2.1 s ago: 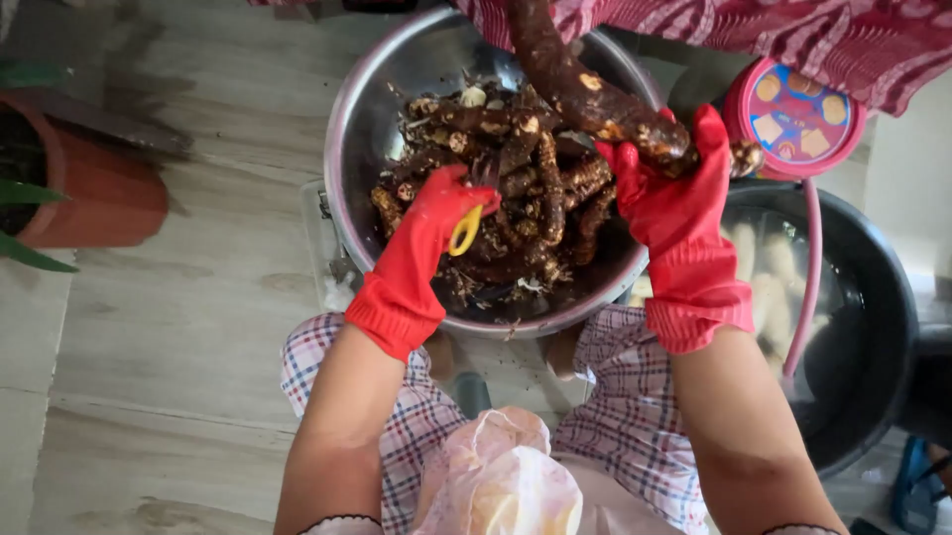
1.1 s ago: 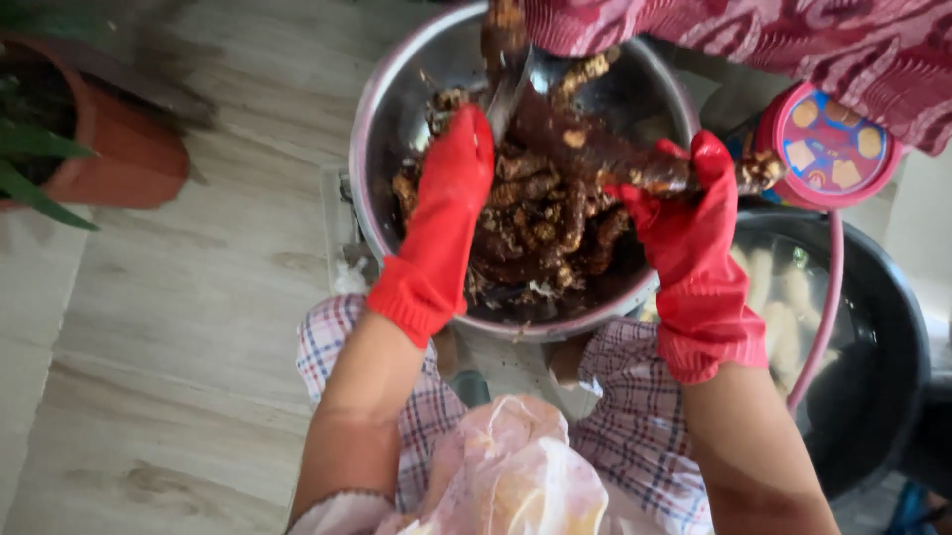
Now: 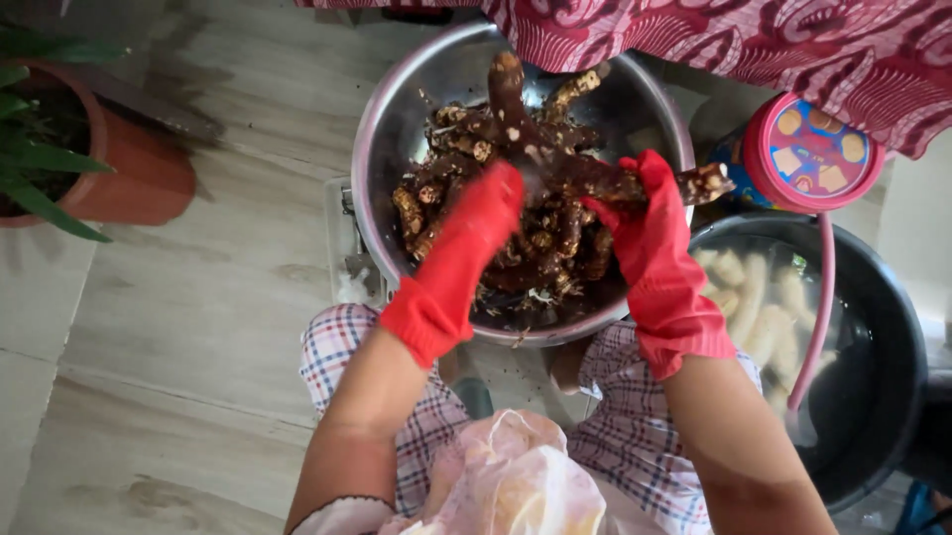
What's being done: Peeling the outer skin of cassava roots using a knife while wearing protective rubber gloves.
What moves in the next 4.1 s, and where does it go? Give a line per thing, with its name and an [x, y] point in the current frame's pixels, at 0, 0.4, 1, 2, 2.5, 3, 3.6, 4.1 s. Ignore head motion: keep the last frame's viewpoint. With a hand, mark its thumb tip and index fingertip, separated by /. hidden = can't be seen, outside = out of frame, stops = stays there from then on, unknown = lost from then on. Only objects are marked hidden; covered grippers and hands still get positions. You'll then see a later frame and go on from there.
long curved cassava root: [577, 169] [582, 166] [585, 154] [561, 167] [560, 166] [551, 162] [554, 159] [560, 156]
yellow-handled metal peeler: [524, 178] [538, 180] [556, 182] [504, 131] [496, 142] [489, 140] [523, 174] [545, 179]
left hand: [510, 170]/[506, 182] [526, 177]/[519, 188] [550, 192]/[540, 204] [498, 154]/[485, 148] [476, 150]/[481, 169] [475, 126]/[457, 151] [501, 153]/[500, 177] [523, 179]/[518, 175]
right hand: [653, 157]/[631, 163] [676, 151]/[646, 158] [665, 160]/[639, 166] [611, 146]/[605, 143] [672, 169]/[619, 134] [585, 180]/[596, 169] [667, 176]/[665, 172] [630, 166]/[622, 153]

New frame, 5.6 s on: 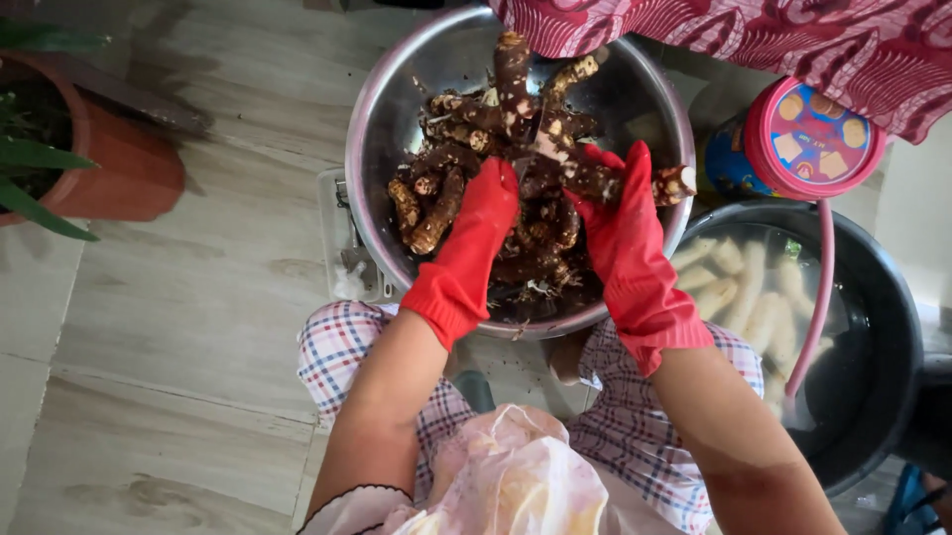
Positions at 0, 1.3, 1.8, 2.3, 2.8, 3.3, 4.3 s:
yellow-handled metal peeler: [519, 160] [556, 185] [511, 168] [559, 190] [531, 156] [504, 152] [474, 120]
left hand: [513, 170]/[512, 184] [545, 193]/[541, 211] [506, 173]/[509, 188] [549, 195]/[541, 208] [523, 173]/[519, 183] [488, 163]/[485, 167] [477, 151]/[467, 152]
right hand: [643, 143]/[605, 156] [659, 162]/[618, 169] [667, 163]/[627, 170] [669, 170]/[632, 172] [655, 164]/[621, 179] [651, 153]/[629, 162] [615, 160]/[629, 154]

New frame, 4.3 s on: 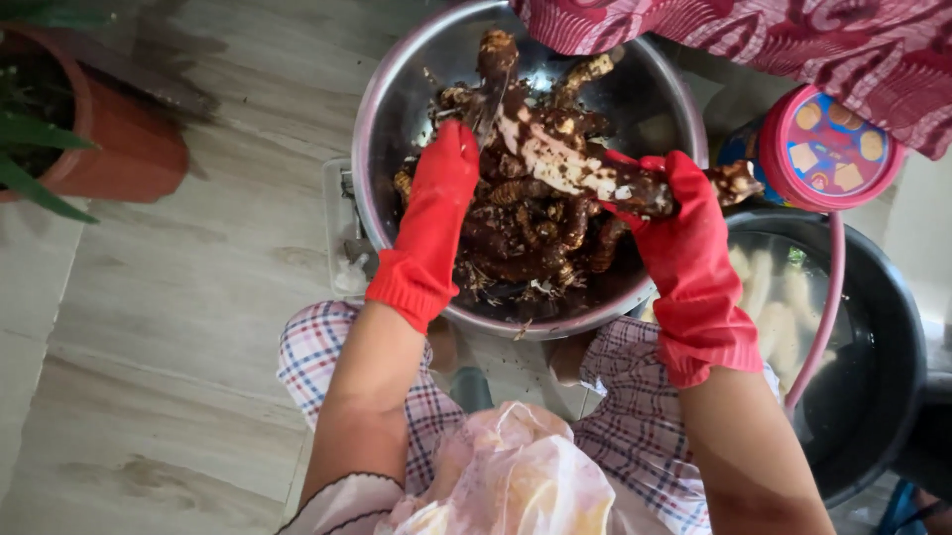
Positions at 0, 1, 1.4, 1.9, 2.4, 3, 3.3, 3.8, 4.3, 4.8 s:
long curved cassava root: [577, 166] [562, 183] [545, 187] [540, 182] [519, 205] [523, 215] [529, 220] [538, 216] [547, 202] [552, 200]
yellow-handled metal peeler: [486, 119] [454, 218] stops
black-handled white Y-peeler: hidden hidden hidden [508, 261] [487, 190] [512, 251] [517, 256] [530, 262] [534, 256] [544, 245]
left hand: [487, 151]/[477, 151] [456, 228]/[443, 219] [502, 289]/[499, 295] [488, 264]/[474, 261] [485, 239]/[469, 219] [499, 273]/[496, 252] [504, 267]/[501, 261] [517, 267]/[515, 254] [523, 267]/[517, 254] [532, 259]/[526, 243]
right hand: [631, 167]/[646, 161] [604, 173]/[595, 167] [568, 215]/[572, 176] [577, 174]/[578, 172] [601, 208]/[544, 209] [518, 283]/[528, 271] [506, 288]/[518, 267] [509, 286]/[536, 258] [523, 269]/[551, 249] [530, 274]/[561, 250]

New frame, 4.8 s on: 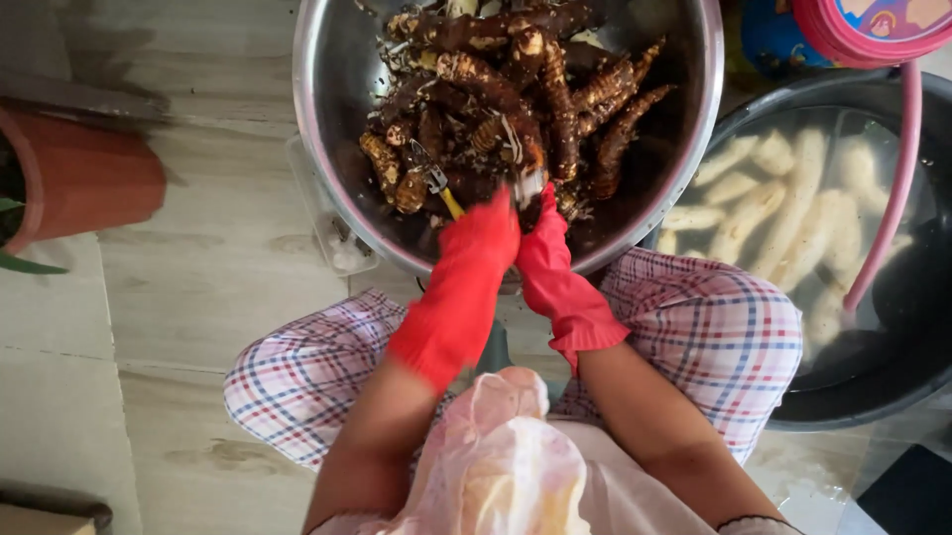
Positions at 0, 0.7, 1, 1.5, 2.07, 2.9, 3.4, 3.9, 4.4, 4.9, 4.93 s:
long curved cassava root: [524, 134] [530, 129] [533, 144] [534, 144] [528, 142] [513, 145] [530, 164] stops
black-handled white Y-peeler: [524, 190] [520, 203] [496, 135] [490, 122] [474, 106] [449, 145] [522, 229] [512, 161] [501, 133] [500, 124] [498, 125]
left hand: [510, 210]/[504, 190] [497, 238]/[496, 208] [492, 175]/[490, 156] [483, 157]/[483, 145] [476, 130]/[470, 132] [453, 180]/[443, 166] [510, 271]/[507, 241] [498, 194]/[497, 179] [494, 162]/[490, 154] stops
right hand: [511, 227]/[546, 190] [495, 218]/[524, 191] [493, 214]/[537, 181] [500, 208]/[540, 181] [511, 219]/[540, 180] [501, 221]/[521, 196] [503, 241]/[537, 216] [509, 250]/[539, 218] [510, 245]/[542, 213] [503, 239]/[541, 208] [502, 237]/[541, 207]

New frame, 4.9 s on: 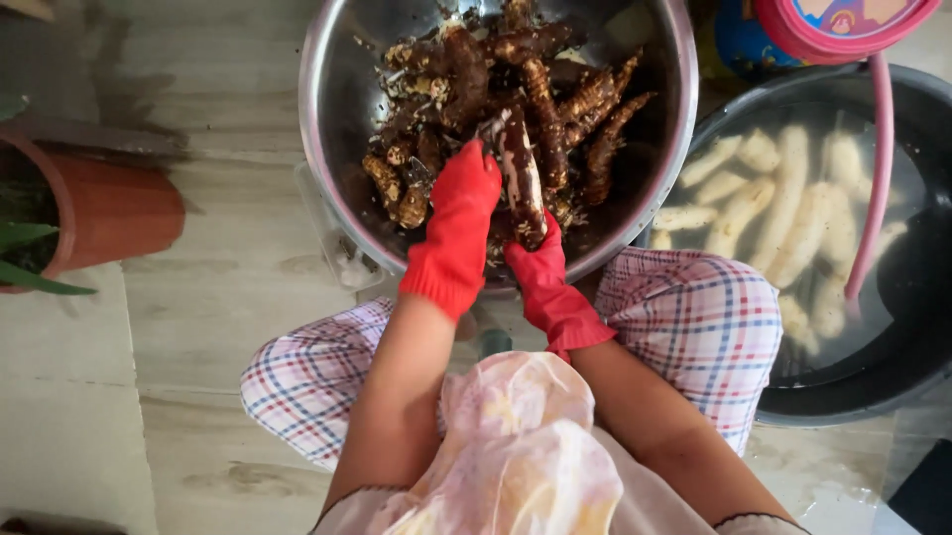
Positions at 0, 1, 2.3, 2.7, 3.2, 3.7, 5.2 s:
long curved cassava root: [521, 169] [506, 168] [505, 169] [499, 173] [502, 170] [508, 168] [569, 98]
black-handled white Y-peeler: [489, 134] [499, 209] [489, 175] [487, 182] [485, 137] [477, 128] [507, 80]
left hand: [489, 162]/[484, 158] [491, 245]/[488, 223] [491, 217]/[481, 204] [489, 218]/[479, 206] [478, 159]/[468, 155] [471, 145]/[469, 143] [509, 151]/[501, 99]
right hand: [501, 241]/[537, 211] [494, 231]/[520, 210] [489, 234]/[512, 203] [483, 235]/[504, 201] [487, 239]/[508, 210] [497, 228]/[519, 209] [532, 177]/[525, 108]

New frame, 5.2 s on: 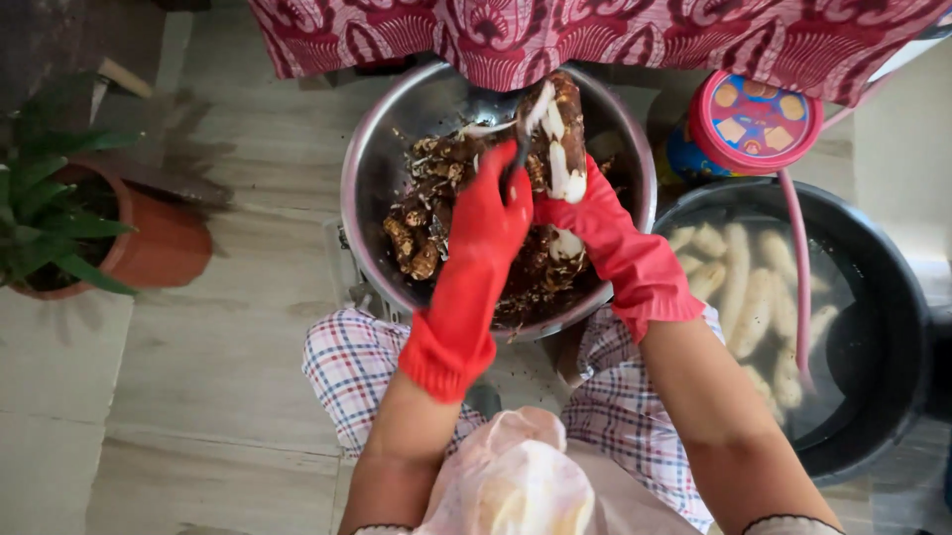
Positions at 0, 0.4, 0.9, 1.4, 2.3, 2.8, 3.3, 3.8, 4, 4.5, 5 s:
long curved cassava root: [562, 153] [579, 163] [560, 170] [564, 170] [602, 170] [566, 182] [572, 182] [569, 185] [573, 177] [559, 190] [542, 176]
black-handled white Y-peeler: [522, 137] [556, 227] [547, 217] [552, 184] [561, 122] [543, 102] [547, 132] [544, 140] [543, 116] [543, 157] [525, 128]
left hand: [521, 182]/[516, 151] [545, 257]/[540, 221] [537, 253]/[536, 220] [539, 223]/[534, 187] [552, 167]/[544, 142] [534, 155]/[523, 127] [533, 172]/[526, 144] [532, 184]/[522, 156] [531, 157]/[520, 133] [533, 204]/[524, 176] [528, 169]/[519, 147]
right hand: [535, 205]/[532, 159] [592, 152]/[561, 127] [542, 197]/[552, 170] [533, 213]/[549, 235] [572, 225]/[536, 233] [603, 170]/[554, 187] [598, 178]/[581, 160] [594, 176]/[580, 152] [589, 181]/[581, 154] [508, 210]/[534, 163] [524, 228]/[546, 158]

